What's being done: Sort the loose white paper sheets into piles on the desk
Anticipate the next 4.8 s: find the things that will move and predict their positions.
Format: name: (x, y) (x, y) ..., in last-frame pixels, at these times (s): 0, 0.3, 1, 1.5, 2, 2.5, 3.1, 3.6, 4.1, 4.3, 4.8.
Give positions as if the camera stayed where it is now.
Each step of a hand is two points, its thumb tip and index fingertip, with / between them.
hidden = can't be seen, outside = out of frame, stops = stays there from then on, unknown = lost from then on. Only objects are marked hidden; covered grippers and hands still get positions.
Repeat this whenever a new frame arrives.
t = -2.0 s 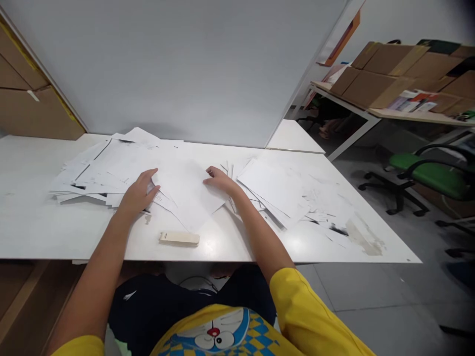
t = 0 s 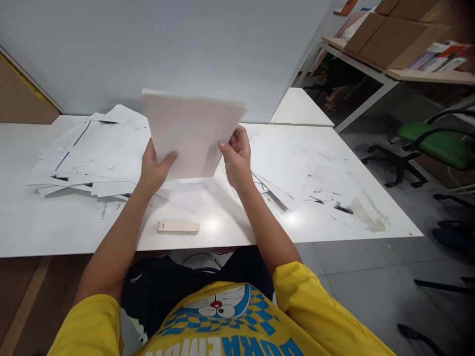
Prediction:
bunch of white paper sheets: (193, 133) (185, 126) (247, 235) (241, 235) (241, 237) (235, 242) (282, 166) (274, 167) stops
bunch of printed white sheets: hidden hidden hidden hidden hidden hidden hidden hidden (170, 173) (173, 174) (176, 180)
left hand: (176, 153)/(165, 129) (175, 150)/(168, 127) (198, 199)/(203, 186) (197, 198)/(203, 186) (193, 198)/(202, 186) (195, 203)/(205, 188) (161, 191)/(161, 181) (157, 188)/(141, 178) (153, 190)/(144, 187) (158, 185)/(150, 185) (159, 189)/(149, 191)
right hand: (217, 137)/(217, 126) (201, 166)/(203, 161) (222, 248)/(221, 253) (226, 251)/(223, 258) (225, 255)/(222, 260) (219, 256)/(213, 268) (284, 180)/(285, 185) (244, 161)/(238, 165) (190, 186)/(195, 168) (190, 179)/(197, 164) (198, 175)/(195, 162)

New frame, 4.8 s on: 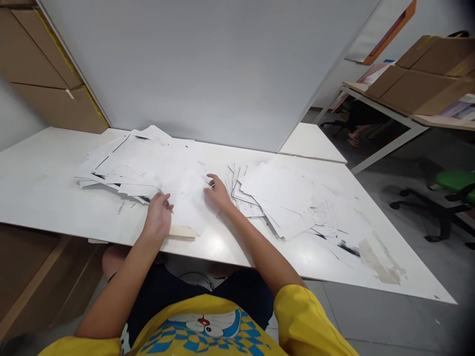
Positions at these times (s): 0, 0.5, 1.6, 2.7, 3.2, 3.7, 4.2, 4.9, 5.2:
bunch of printed white sheets: (186, 190) (193, 173) (186, 185) (194, 158) (200, 182) (203, 174) (208, 177) stops
left hand: (170, 195)/(161, 195) (164, 173)/(150, 163) (170, 175)/(159, 166) unknown
right hand: (206, 189)/(205, 177) (220, 181)/(215, 178) (204, 193)/(212, 183) (217, 172)/(222, 162) (215, 175)/(216, 176) (220, 172)/(219, 166) (227, 166)/(227, 162) (226, 166)/(226, 162) (225, 168)/(223, 162)

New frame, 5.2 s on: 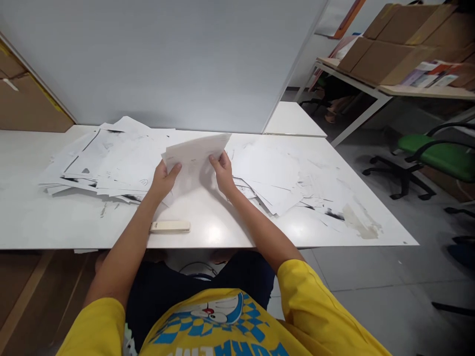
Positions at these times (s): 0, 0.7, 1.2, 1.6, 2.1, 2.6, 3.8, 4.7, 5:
bunch of printed white sheets: (194, 162) (229, 228) (244, 238) (234, 240) (230, 242) (215, 242) hidden (254, 171) (254, 171)
cream stapler: (170, 226) (175, 226) (179, 226) (177, 226) (178, 226) (179, 224) (177, 227) (170, 226) (170, 226)
left hand: (183, 162)/(180, 157) (203, 198)/(206, 181) (201, 198)/(202, 186) (201, 200)/(205, 187) (200, 199)/(205, 187) (198, 197)/(204, 190) (197, 196)/(200, 195) (132, 174)/(121, 164) (137, 174)/(129, 166)
right hand: (210, 154)/(208, 149) (224, 261)/(240, 290) (223, 253)/(219, 281) (221, 258)/(216, 286) (219, 261)/(215, 291) (200, 258)/(198, 293) unknown

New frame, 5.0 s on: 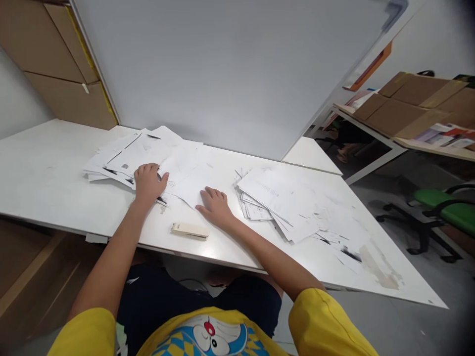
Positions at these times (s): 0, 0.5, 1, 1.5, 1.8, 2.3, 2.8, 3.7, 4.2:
bunch of stamped white sheets: (186, 178) (194, 176) (193, 173) (198, 168) (196, 168) (200, 169) (205, 171) (231, 162) (224, 132)
left hand: (166, 174)/(160, 166) (181, 178)/(178, 160) (175, 170)/(169, 165) (194, 176)/(189, 158) (184, 167)/(167, 153) (199, 179)/(194, 169) (192, 173)/(182, 162) (216, 158)/(199, 135) (210, 157)/(207, 155)
right hand: (197, 205)/(199, 194) (195, 206)/(205, 186) (197, 205)/(198, 190) (200, 200)/(207, 181) (202, 198)/(203, 184) (206, 193)/(205, 184) (233, 175)/(240, 160) (254, 168)/(251, 164) (272, 158)/(265, 149)

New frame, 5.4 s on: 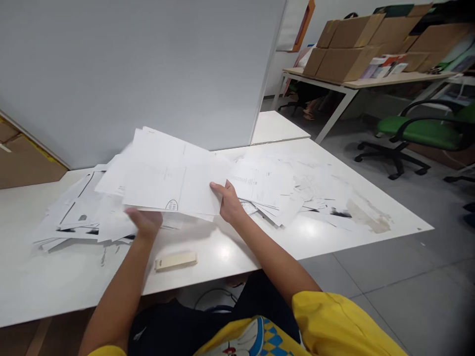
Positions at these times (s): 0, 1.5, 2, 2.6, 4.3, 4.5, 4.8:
bunch of stamped white sheets: (172, 176) (192, 181) (190, 191) (192, 194) (243, 273) (240, 272) (239, 274)
left hand: (113, 199)/(138, 168) (167, 185)/(166, 179) (167, 183)/(162, 180) (163, 191)/(151, 184) (194, 230)/(199, 226) (192, 234)/(198, 219) (190, 237)/(200, 219)

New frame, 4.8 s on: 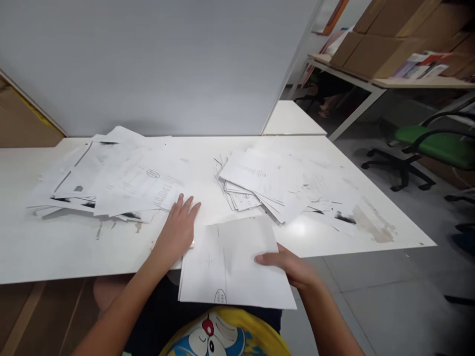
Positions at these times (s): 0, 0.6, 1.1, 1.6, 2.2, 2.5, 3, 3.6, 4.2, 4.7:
bunch of stamped white sheets: (234, 264) (271, 180) (267, 177) stops
bunch of stamped white sheets: (147, 178) (147, 178) (147, 178) (152, 189) (165, 181) (166, 186) (166, 175) (170, 169) (151, 168) (179, 175)
left hand: (188, 221)/(200, 205) (187, 217)/(195, 211) (157, 207)/(167, 197) (134, 188)/(124, 185) (149, 189)/(137, 170) (141, 192)/(129, 178) (143, 189)/(125, 169) (129, 167)/(122, 151) (99, 174)/(91, 164) (136, 175)/(137, 165)
right hand: (254, 257)/(245, 249) (271, 185)/(273, 183) (219, 183)/(224, 166) (182, 197)/(187, 181) (192, 180)/(206, 165) (197, 178)/(195, 169) (203, 174)/(199, 167) (218, 161)/(211, 162) (217, 162)/(214, 167) (224, 159)/(225, 166)

